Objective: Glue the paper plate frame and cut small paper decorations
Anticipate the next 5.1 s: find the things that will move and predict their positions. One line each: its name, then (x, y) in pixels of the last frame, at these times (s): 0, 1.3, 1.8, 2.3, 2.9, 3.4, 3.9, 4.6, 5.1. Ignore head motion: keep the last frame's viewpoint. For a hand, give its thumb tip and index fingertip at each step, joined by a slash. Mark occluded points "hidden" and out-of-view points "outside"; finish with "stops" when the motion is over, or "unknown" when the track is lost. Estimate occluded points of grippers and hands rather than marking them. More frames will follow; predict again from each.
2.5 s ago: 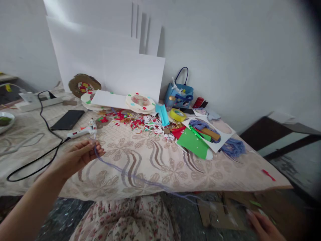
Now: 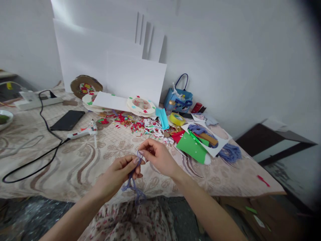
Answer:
purple yarn strand: (133, 181) (134, 169) (129, 158) (124, 149) (127, 147) (135, 138) (139, 140) (138, 142) (137, 145)
left hand: (141, 160)/(141, 169) (131, 130)/(133, 132) (112, 119)/(116, 118) (74, 124)/(74, 121) (69, 136)/(69, 132) (138, 125)/(138, 128) (143, 131)/(142, 136) (141, 132)/(142, 137) (144, 138)/(142, 142)
right hand: (140, 152)/(140, 152) (136, 163)/(133, 162) (140, 181)/(138, 173) (176, 168)/(175, 165) (179, 151)/(179, 149) (140, 127)/(140, 129) (143, 130)/(142, 131) stops

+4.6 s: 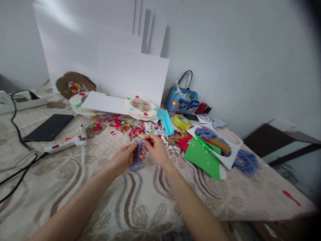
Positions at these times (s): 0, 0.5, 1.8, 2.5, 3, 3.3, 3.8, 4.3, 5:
purple yarn strand: (137, 157) (136, 161) (135, 144) (127, 143) (131, 139) (132, 140) (127, 158) (128, 167) (128, 160)
left hand: (141, 142)/(143, 149) (145, 151)/(143, 156) (132, 128)/(133, 127) (116, 125)/(113, 124) (122, 126)/(124, 122) (118, 125)/(116, 127) (133, 136)/(128, 138) (143, 148)/(137, 155) (141, 134)/(137, 143)
right hand: (143, 141)/(143, 142) (142, 142)/(142, 142) (136, 143)/(135, 147) (134, 153)/(140, 156) (145, 142)/(147, 146) (145, 143)/(148, 146) (136, 158)/(136, 159) (143, 145)/(138, 145) (148, 138)/(134, 145)

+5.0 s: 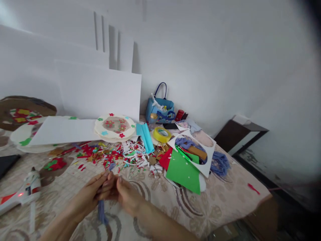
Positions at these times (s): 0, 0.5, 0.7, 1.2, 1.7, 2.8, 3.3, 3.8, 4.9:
purple yarn strand: (102, 203) (91, 202) (87, 206) (70, 219) (74, 196) stops
curved white paper scrap: (183, 125) (183, 125) (183, 125) (183, 125) (183, 125) (181, 126) (183, 126) (180, 132) (139, 185)
left hand: (112, 174)/(109, 184) (95, 170)/(94, 176) (97, 172)/(97, 179) (94, 171)/(92, 175) (117, 176)/(115, 165) (135, 188)/(139, 183) unknown
right hand: (120, 178)/(106, 187) (99, 225)/(96, 235) (86, 234)/(91, 236) (103, 231)/(110, 227) (161, 147)/(162, 146) (179, 130)/(180, 128) (177, 128)/(179, 126) (180, 127)/(179, 127) (163, 146)/(163, 142)

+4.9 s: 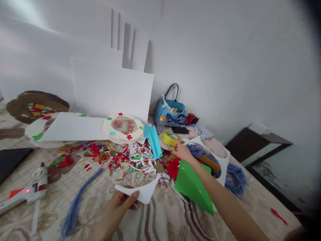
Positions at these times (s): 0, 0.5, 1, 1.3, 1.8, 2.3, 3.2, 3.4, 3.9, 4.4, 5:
curved white paper scrap: (143, 192) (143, 191) (138, 178) (132, 176) (130, 179) (132, 182) (127, 179) (125, 177) (122, 175) (129, 183) (130, 183)
gold-handled scissors: (172, 150) (195, 151) (154, 164) (150, 166) (149, 170) (155, 170) (155, 172) (148, 176) (142, 189) (154, 174) (154, 174)
left hand: (138, 190)/(139, 197) (138, 188)/(139, 193) (136, 175)/(137, 176) (135, 178)/(135, 181) (133, 179)/(133, 186) (135, 182)/(133, 190) (128, 176)/(128, 177) (126, 176)/(126, 173) (123, 175)/(124, 172) (131, 181)/(131, 181) (132, 180)/(131, 178)
right hand: (172, 152)/(172, 148) (193, 153)/(193, 151) (143, 170)/(148, 165) (140, 173)/(143, 172) (139, 178)/(143, 176) (146, 173)/(150, 173) (147, 175)/(150, 176) (148, 177)/(143, 182) (139, 188)/(139, 199) (148, 177)/(146, 181) (144, 177)/(147, 178)

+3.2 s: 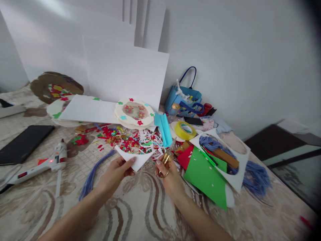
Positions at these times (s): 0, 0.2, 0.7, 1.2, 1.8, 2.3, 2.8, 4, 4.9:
curved white paper scrap: (137, 161) (136, 158) (133, 156) (140, 164) (141, 165) (143, 178) (132, 164) (143, 181) (133, 164)
gold-handled scissors: (166, 159) (159, 162) (152, 174) (165, 161) (164, 161) (166, 161) (155, 166) (189, 165) (169, 161)
left hand: (138, 160)/(137, 161) (136, 160)/(136, 157) (133, 158)/(134, 156) (141, 164)/(141, 165) (141, 164)/(140, 162) (146, 171)/(147, 169) (135, 157)/(135, 155) (147, 173)/(142, 177) (139, 162)/(138, 163)
right hand: (158, 161)/(159, 163) (158, 163)/(153, 167) (148, 172)/(148, 182) (158, 163)/(156, 167) (154, 163)/(156, 164) (157, 161)/(159, 160) (147, 173)/(149, 170) (187, 170)/(191, 171) (169, 160)/(161, 159)

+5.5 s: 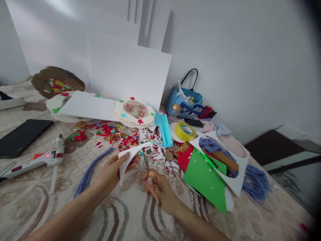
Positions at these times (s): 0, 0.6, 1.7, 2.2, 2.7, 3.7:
curved white paper scrap: (127, 157) (132, 163) (136, 163) (137, 165) stops
left hand: (132, 156)/(134, 152) (137, 160)/(139, 156) (140, 161)/(142, 159) (139, 162)/(141, 163) (141, 163)/(141, 166) (142, 164)/(145, 163)
right hand: (146, 178)/(143, 185) (142, 180)/(146, 188) (147, 179)/(148, 188) (148, 179)/(147, 188) (149, 178)/(151, 189) (146, 178)/(151, 187)

